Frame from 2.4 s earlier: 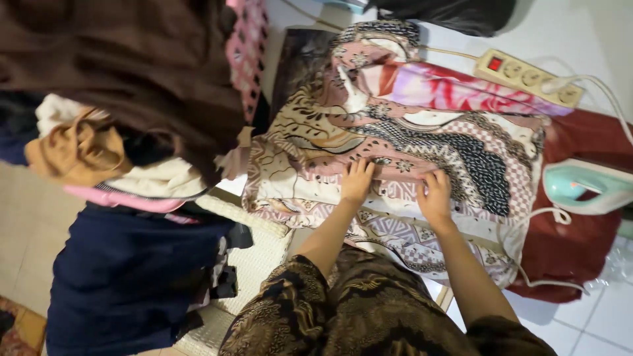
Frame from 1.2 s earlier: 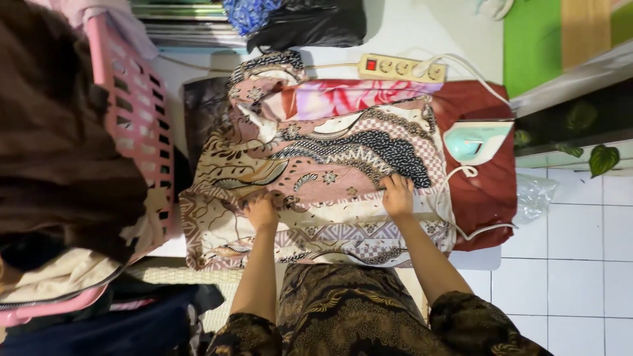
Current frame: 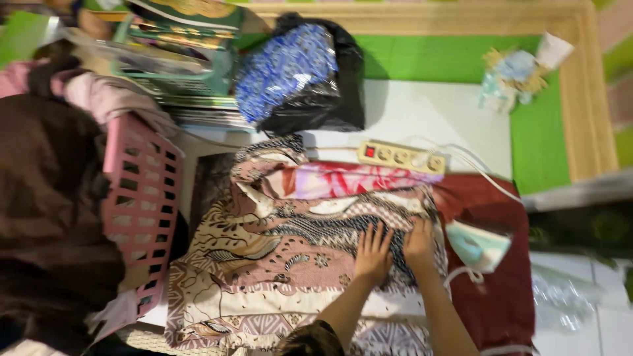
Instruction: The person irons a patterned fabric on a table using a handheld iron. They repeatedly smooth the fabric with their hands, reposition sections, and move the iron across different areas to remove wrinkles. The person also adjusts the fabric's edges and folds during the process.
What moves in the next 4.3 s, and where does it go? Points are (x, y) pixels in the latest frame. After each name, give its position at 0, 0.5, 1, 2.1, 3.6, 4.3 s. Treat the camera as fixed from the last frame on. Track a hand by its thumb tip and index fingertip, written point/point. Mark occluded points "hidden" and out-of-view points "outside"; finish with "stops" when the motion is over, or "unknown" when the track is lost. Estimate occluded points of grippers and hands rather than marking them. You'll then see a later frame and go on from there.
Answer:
patterned batik garment: (305, 253) (298, 251) (299, 243) (294, 237) (303, 232) (303, 227)
left hand: (392, 253)/(391, 228) (342, 204)/(334, 187) (317, 195)/(312, 192) (332, 215)/(326, 197) (282, 265)/(276, 242) (266, 260)/(267, 249)
right hand: (410, 232)/(411, 219) (389, 193)/(399, 183) (385, 181)/(387, 176) (372, 200)/(385, 182) (282, 279)/(275, 253) (336, 259)/(334, 248)

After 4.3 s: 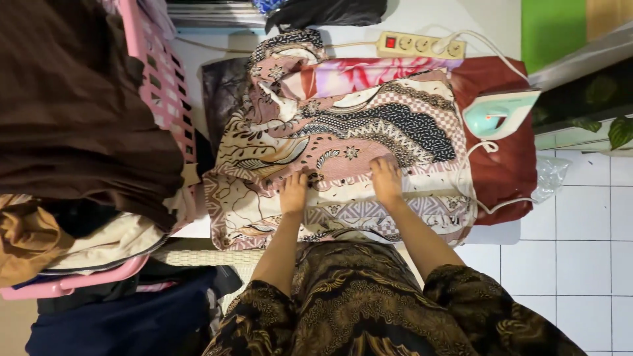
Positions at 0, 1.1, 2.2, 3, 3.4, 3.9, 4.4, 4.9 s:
patterned batik garment: (338, 148) (325, 155) (324, 157) (339, 137) (336, 140) (335, 147) (337, 143) (332, 141)
mint and white iron: (498, 115) (498, 115) (472, 103) (280, 162) (273, 162) (275, 167) (265, 165) (295, 183)
left hand: (301, 185)/(302, 174) (302, 196)/(295, 172) (299, 206)/(293, 191) (264, 185)/(252, 183) (264, 189)/(256, 184) (254, 179)/(251, 180) stops
right hand: (374, 176)/(371, 166) (425, 161)/(438, 139) (457, 104)/(478, 92) (271, 171)/(282, 153) (264, 171)/(274, 153) (265, 177)/(278, 161) (255, 173)/(271, 157) (278, 178)/(297, 165)

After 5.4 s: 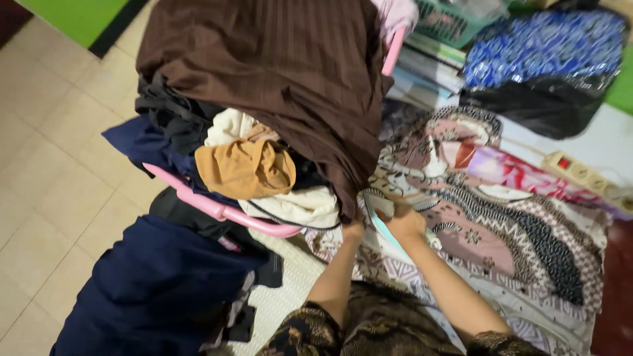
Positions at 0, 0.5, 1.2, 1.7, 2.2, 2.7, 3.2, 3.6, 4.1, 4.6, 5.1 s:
mint and white iron: (390, 222) (393, 231) (399, 250) (405, 255) (395, 208) (390, 197) (384, 192) (382, 191) (386, 202) (399, 187) (415, 202)
left hand: (360, 209)/(354, 210) (359, 214)/(359, 217) (360, 211)/(358, 212) (359, 214)/(356, 212) (363, 203)/(359, 201) (357, 205)/(352, 204) (359, 205)/(354, 204) (360, 205)/(353, 203) (363, 211)/(352, 211) (389, 227)/(383, 208) (393, 232)/(382, 213)
right hand: (375, 213)/(391, 207) (374, 225)/(394, 222) (381, 242)/(402, 247) (386, 242)/(407, 241) (374, 201)/(395, 197) (369, 186)/(388, 180) (363, 190)/(381, 184) (363, 193)/(379, 187) (365, 197)/(385, 192) (379, 178)/(398, 179) (394, 194)/(414, 191)

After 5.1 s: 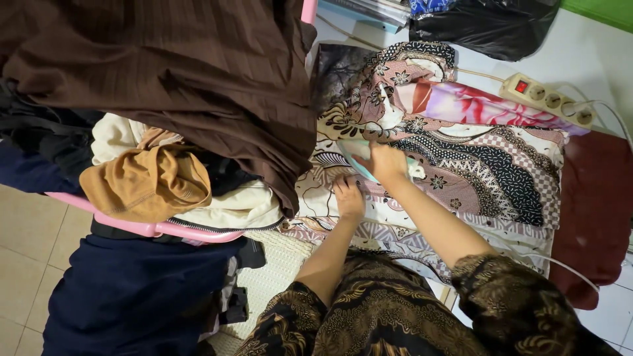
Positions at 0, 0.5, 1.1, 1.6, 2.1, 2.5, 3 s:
mint and white iron: (376, 160) (348, 158) (405, 176) (399, 200) (431, 168) (432, 158) (433, 164)
left hand: (363, 191)/(349, 175) (369, 208)/(356, 189) (361, 202)/(349, 184) (380, 186)/(373, 182) (397, 200)/(384, 179) (395, 195)/(377, 176) (394, 196)/(385, 181)
right hand: (353, 157)/(373, 148) (325, 158)/(343, 147) (385, 173)/(401, 166) (387, 205)/(393, 195) (414, 158)/(432, 158) (411, 156)/(428, 149) (414, 164)/(424, 150)

